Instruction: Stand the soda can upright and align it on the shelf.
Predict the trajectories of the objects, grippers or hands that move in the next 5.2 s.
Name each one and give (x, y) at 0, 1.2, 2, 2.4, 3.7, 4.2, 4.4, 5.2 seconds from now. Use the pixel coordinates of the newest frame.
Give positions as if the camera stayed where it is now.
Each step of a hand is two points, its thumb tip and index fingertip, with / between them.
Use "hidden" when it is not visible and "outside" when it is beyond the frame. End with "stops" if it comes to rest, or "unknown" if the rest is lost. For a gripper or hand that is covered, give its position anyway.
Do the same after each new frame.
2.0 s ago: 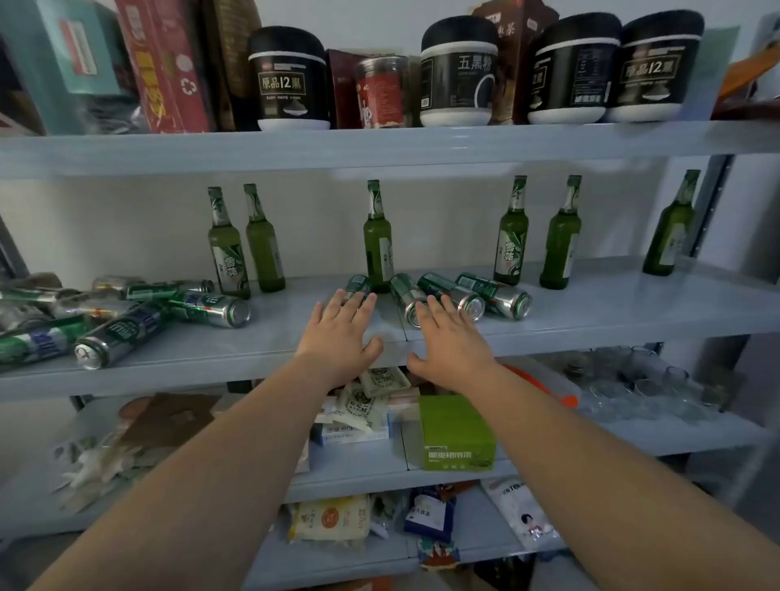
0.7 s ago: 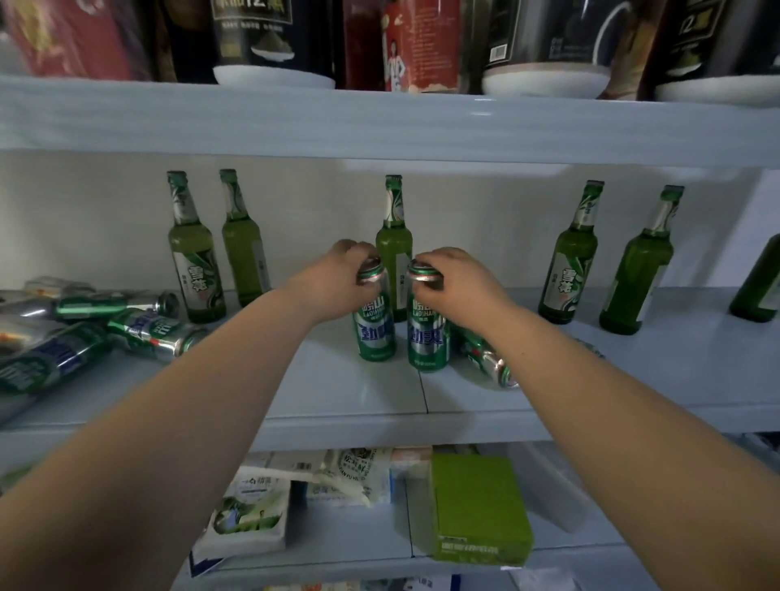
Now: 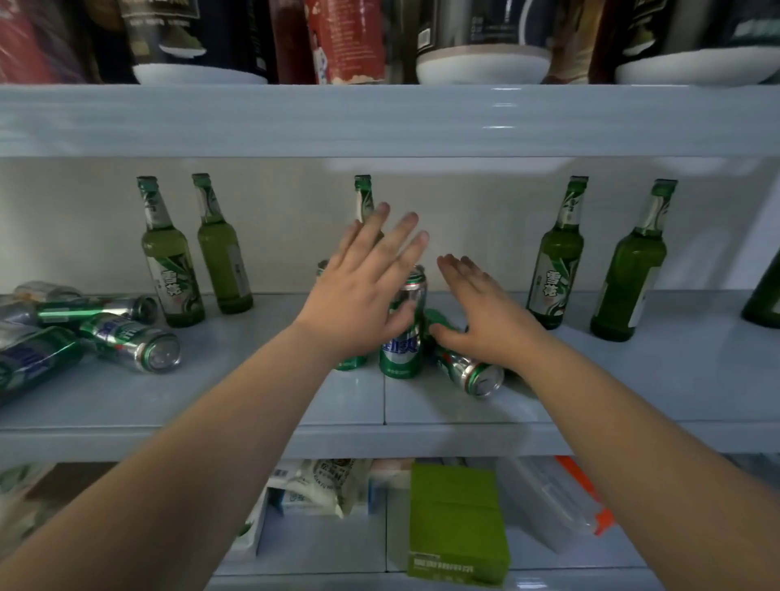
tall green beer can: (463, 362) (504, 322) (491, 326) (483, 329) hidden hidden hidden hidden
tall green beer can: (30, 362) (30, 362) (30, 362) (30, 362) (32, 368) (41, 342) (46, 339) (35, 338)
tall green beer can: (132, 342) (132, 342) (132, 342) hidden (123, 337) (104, 319) stops
left hand: (409, 300)/(418, 237) (506, 295)/(493, 261) (422, 316)/(400, 241) (198, 400)/(153, 313) outside (4, 320)/outside (6, 321)/(1, 279) outside
right hand: (428, 326)/(441, 254) (531, 289)/(526, 258) (449, 330)/(452, 248) (227, 402)/(217, 307) (121, 357)/(142, 318) (70, 297)/(75, 261) (68, 293)/(76, 257) outside

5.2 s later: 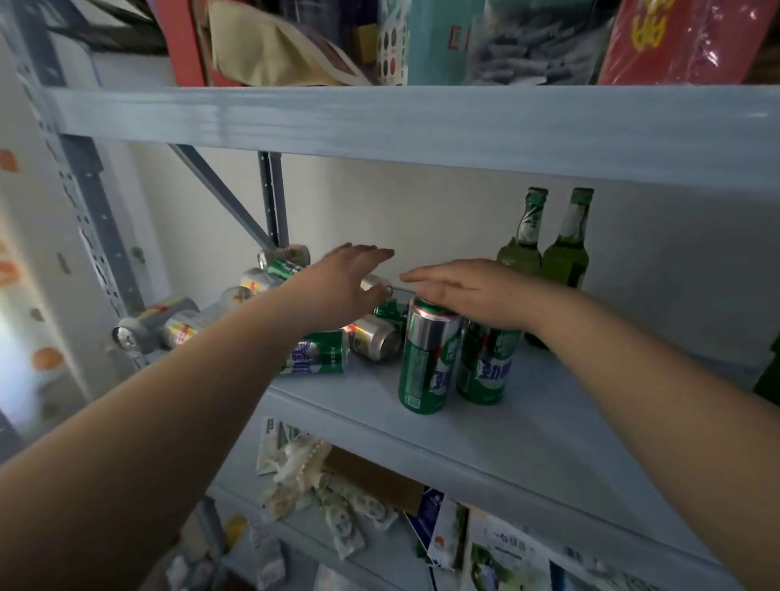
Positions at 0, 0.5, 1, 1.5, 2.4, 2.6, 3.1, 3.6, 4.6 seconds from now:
tall green beer can: (392, 312) (392, 312) (440, 324) (434, 306) (404, 291) (404, 283) stops
short silver and yellow can: (370, 335) (361, 334) (378, 338) (376, 318) stops
short silver and yellow can: (333, 306) (333, 306) (333, 306) (333, 306) (333, 306) (333, 306) (340, 304) (325, 295) (347, 294)
short silver and yellow can: (364, 283) (364, 283) (364, 283) (364, 283) (364, 283) (364, 283) (364, 283) (369, 289) (380, 277)
left hand: (385, 286)/(390, 244) (383, 323)/(407, 304) (379, 346)/(412, 332) (379, 311)/(391, 282) (349, 260)/(361, 246) (340, 268)/(348, 258) (323, 320)/(327, 292) (325, 287)/(334, 260) (343, 285)/(355, 266)
right hand: (418, 286)/(402, 276) (411, 286)/(415, 272) (450, 326)/(443, 311) (439, 317)/(448, 297) (427, 284)/(397, 256) (416, 272)/(391, 251) (365, 261)/(366, 254) (353, 294)/(365, 280) (383, 280)/(377, 258)

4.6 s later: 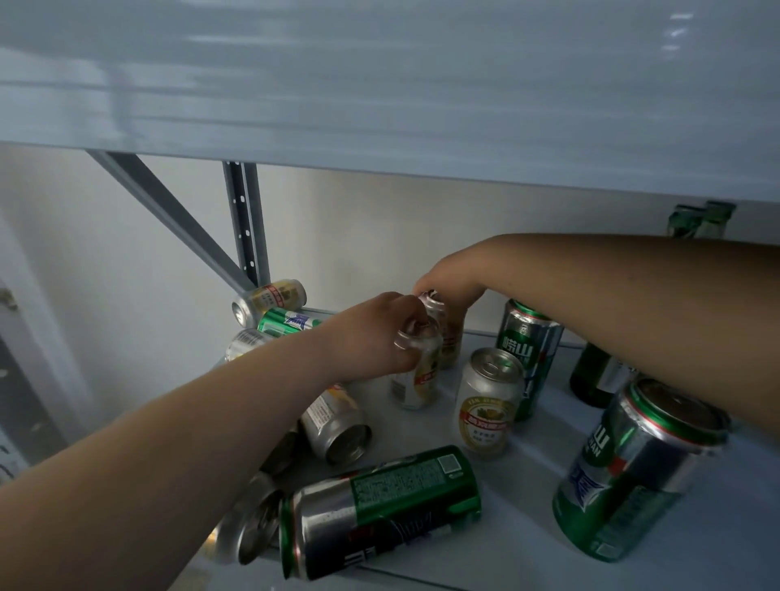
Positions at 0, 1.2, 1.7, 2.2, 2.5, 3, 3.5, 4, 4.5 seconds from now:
tall green beer can: (381, 512) (381, 512) (359, 527) (435, 452) (461, 462) (464, 450) stops
short silver and yellow can: (335, 423) (335, 423) (335, 423) (335, 423) (335, 423) (308, 415) (327, 402) (330, 401) (339, 417)
short silver and yellow can: (280, 448) (280, 448) (280, 448) (280, 448) (280, 448) (266, 439) (254, 432) (263, 419) (269, 382)
left hand: (414, 355)/(421, 322) (409, 505)/(359, 379) outside/(267, 527) (296, 570)/(285, 453) (296, 530)/(303, 412) (255, 439)/(258, 414) (273, 446)/(263, 411) (271, 415)/(247, 397) (242, 350)/(251, 367)
right hand: (448, 331)/(423, 298) (439, 571)/(421, 396) outside/(332, 465) (401, 467)/(459, 362) (428, 474)/(478, 375) (282, 473)/(298, 369) (310, 461)/(317, 392) (319, 444)/(312, 383) (302, 412)/(306, 367)

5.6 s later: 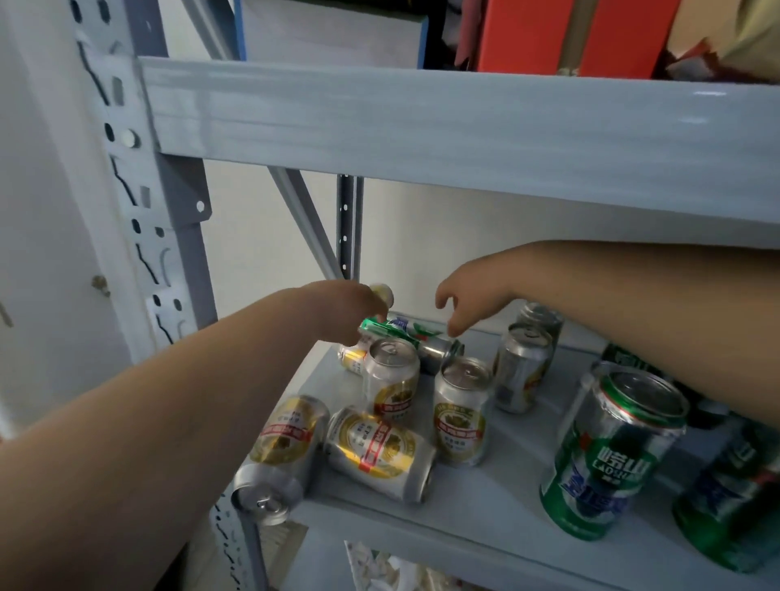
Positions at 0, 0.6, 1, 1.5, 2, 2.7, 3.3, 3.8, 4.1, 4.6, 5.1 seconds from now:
tall green beer can: (412, 340) (419, 337) (439, 307) (450, 314) stops
short silver and yellow can: (356, 357) (357, 357) (396, 326) (408, 324) stops
short silver and yellow can: (375, 296) (375, 296) (375, 296) (375, 296) (367, 302) (366, 316) stops
short silver and yellow can: (380, 453) (380, 453) (380, 453) (380, 453) (380, 453) (380, 453) (380, 453) (380, 453) (380, 453) (364, 469) (377, 461)
short silver and yellow can: (282, 457) (282, 457) (282, 457) (282, 457) (282, 457) (282, 457) (282, 457) (282, 457) (285, 456) (290, 455) (302, 452)
left hand: (351, 336)/(382, 318) (366, 369)/(384, 347) (371, 342)/(381, 311) (406, 343)/(398, 319) (362, 314)/(332, 282) (383, 287)/(369, 286) (379, 280)/(362, 276) (378, 319)/(375, 263) (338, 435)/(343, 360) (294, 504)/(296, 426) (314, 420)/(315, 365)
right hand: (446, 330)/(443, 303) (431, 368)/(444, 343) (460, 311)/(445, 288) (462, 299)/(424, 267) (447, 303)/(415, 262) (446, 303)/(414, 263) (446, 304)/(416, 245) (392, 348)/(392, 259) (338, 468)/(367, 347) (371, 497)/(365, 410) (366, 447)/(370, 389)

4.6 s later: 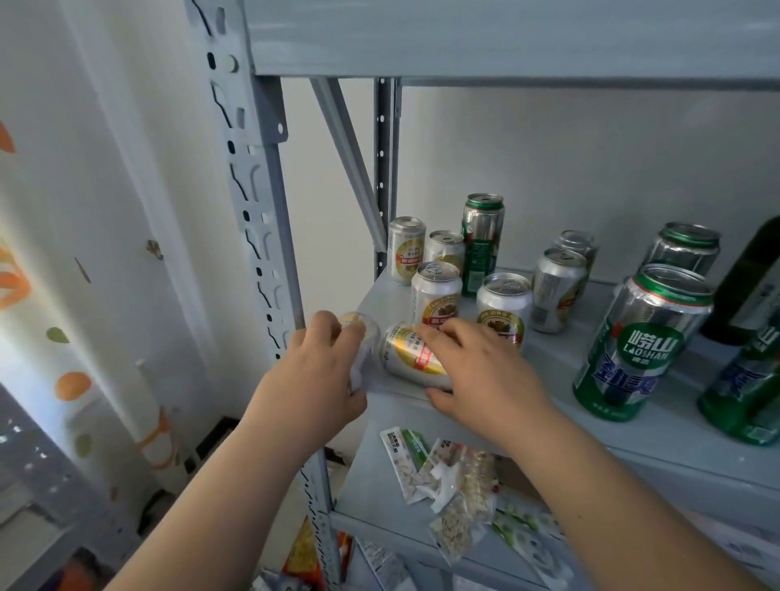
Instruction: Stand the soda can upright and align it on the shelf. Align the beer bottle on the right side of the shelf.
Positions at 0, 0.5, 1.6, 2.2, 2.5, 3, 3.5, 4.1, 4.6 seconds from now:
short silver and yellow can: (420, 358) (433, 342) stops
short silver and yellow can: (357, 350) (371, 338) stops
left hand: (361, 391)/(358, 331) (376, 321)/(373, 278) (730, 481)/(721, 362) unknown
right hand: (425, 387)/(417, 318) (421, 342)/(422, 295) (684, 493)/(757, 399) unknown

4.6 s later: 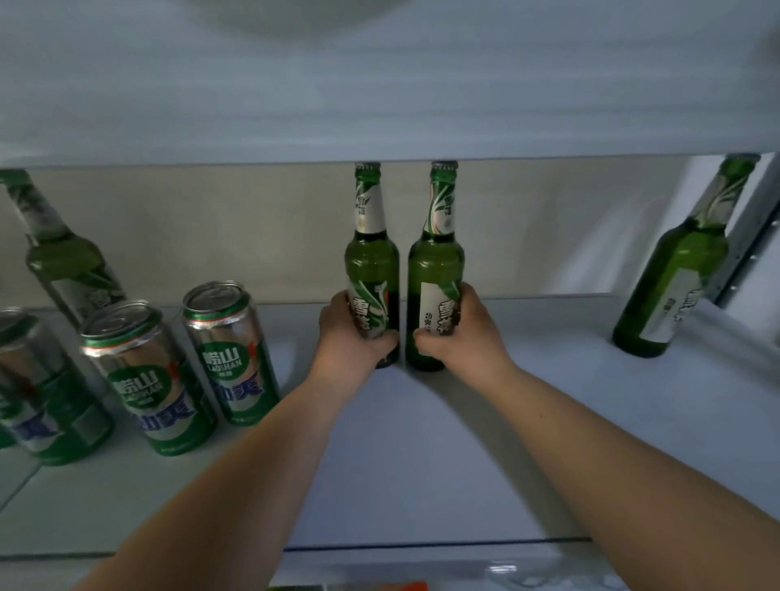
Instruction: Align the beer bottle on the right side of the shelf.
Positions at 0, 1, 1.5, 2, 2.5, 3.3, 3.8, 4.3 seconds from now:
green glass beer bottle: (372, 271) (544, 274) (566, 271) (591, 264) (601, 264) (628, 289) hidden hidden
green glass beer bottle: (435, 273) (586, 272) (629, 280) (629, 280) (629, 280) (629, 280) hidden hidden
left hand: (397, 335)/(371, 310) (560, 344)/(508, 299) (600, 344)/(517, 293) (605, 336)/(538, 283) (602, 336)/(528, 283) (347, 425)/(266, 340) outside outside
right hand: (415, 336)/(435, 296) (582, 331)/(605, 316) (662, 328)/(697, 277) (666, 328)/(689, 276) (682, 325)/(729, 262) (363, 439)/(343, 323) outside outside

